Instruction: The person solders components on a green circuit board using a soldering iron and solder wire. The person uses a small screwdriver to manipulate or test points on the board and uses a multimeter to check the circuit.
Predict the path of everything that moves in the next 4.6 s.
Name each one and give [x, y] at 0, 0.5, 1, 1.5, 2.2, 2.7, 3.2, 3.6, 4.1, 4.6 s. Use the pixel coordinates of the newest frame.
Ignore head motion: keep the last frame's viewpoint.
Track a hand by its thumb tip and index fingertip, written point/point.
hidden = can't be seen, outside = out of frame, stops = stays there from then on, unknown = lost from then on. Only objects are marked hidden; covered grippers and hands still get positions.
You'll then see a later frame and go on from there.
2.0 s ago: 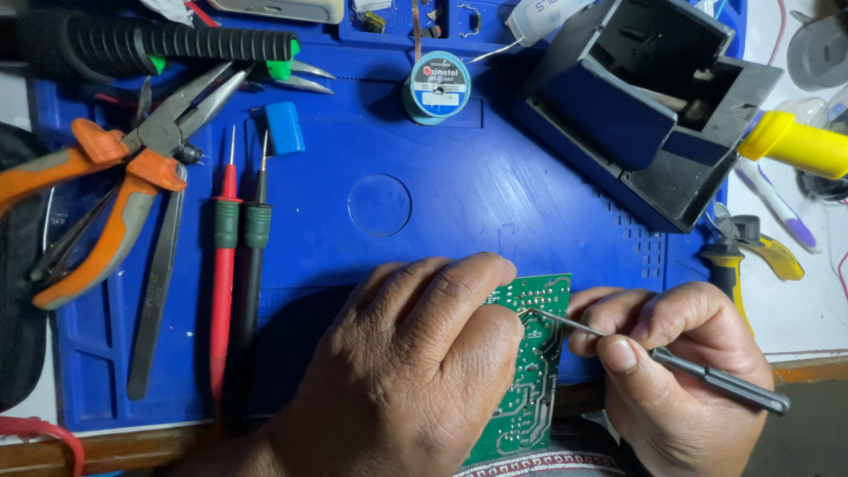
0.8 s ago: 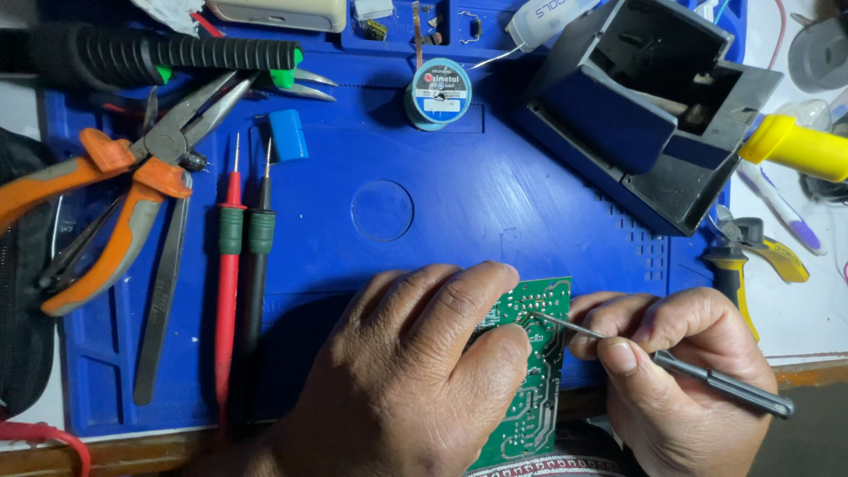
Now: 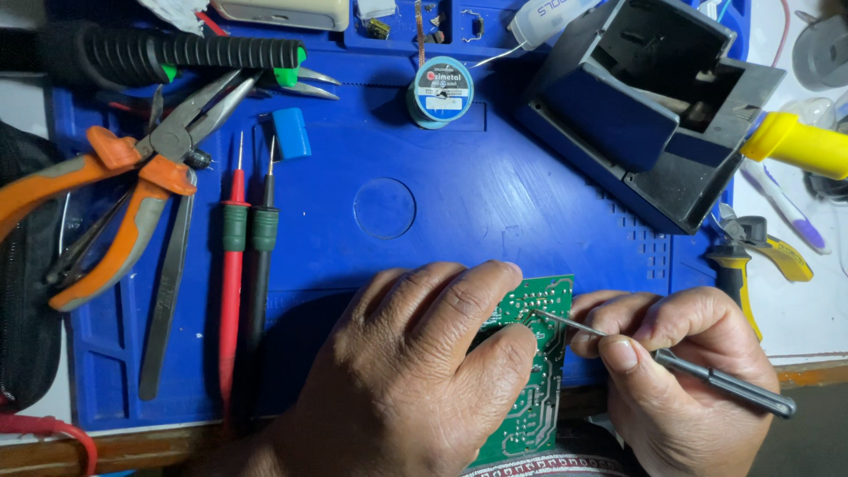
small black screwdriver: [673, 360] [677, 363] [705, 354] [693, 331] [610, 309] stops
green circuit board: [525, 376] [523, 373] [502, 368] [498, 371] [487, 377] [504, 360] [516, 345] [479, 387] [479, 387] [506, 351]
yellow and blue soldering iron: [791, 140] [791, 140] [791, 140] [791, 140] [791, 140] [839, 147] outside [760, 369] [717, 353] [698, 343]
left hand: [509, 329]/[503, 348] [512, 332]/[508, 339] [482, 311]/[494, 332] [502, 318]/[496, 322] [489, 341]/[477, 328] [497, 328]/[482, 313] [523, 368]/[489, 329] [389, 159]/[445, 122] [410, 281]/[441, 263] [451, 321]/[472, 332]
right hand: [616, 350]/[654, 348] [619, 351]/[655, 347] [662, 347]/[659, 353] [639, 333]/[683, 413] [766, 231]/[781, 157] outside outside [804, 396]/[780, 337] [769, 384]/[747, 325] [749, 372]/[733, 325]

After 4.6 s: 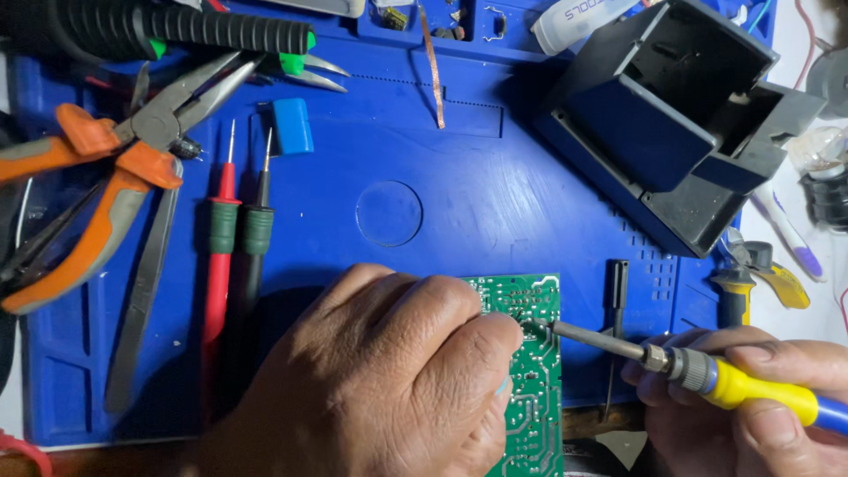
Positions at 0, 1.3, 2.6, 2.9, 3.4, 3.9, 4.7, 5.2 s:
yellow and blue soldering iron: [719, 380] [698, 377] [709, 380] [711, 380] [710, 381] [702, 377] stops
left hand: [459, 348]/[482, 362] [451, 337]/[473, 353] [455, 321]/[479, 311] [405, 232]/[387, 178] [508, 332]/[501, 344] [499, 332]/[498, 337] stops
right hand: [768, 412]/[750, 360] [737, 410]/[730, 357] [746, 414]/[743, 361] [748, 416]/[745, 363] [745, 413]/[739, 361] [738, 409]/[733, 361] stops

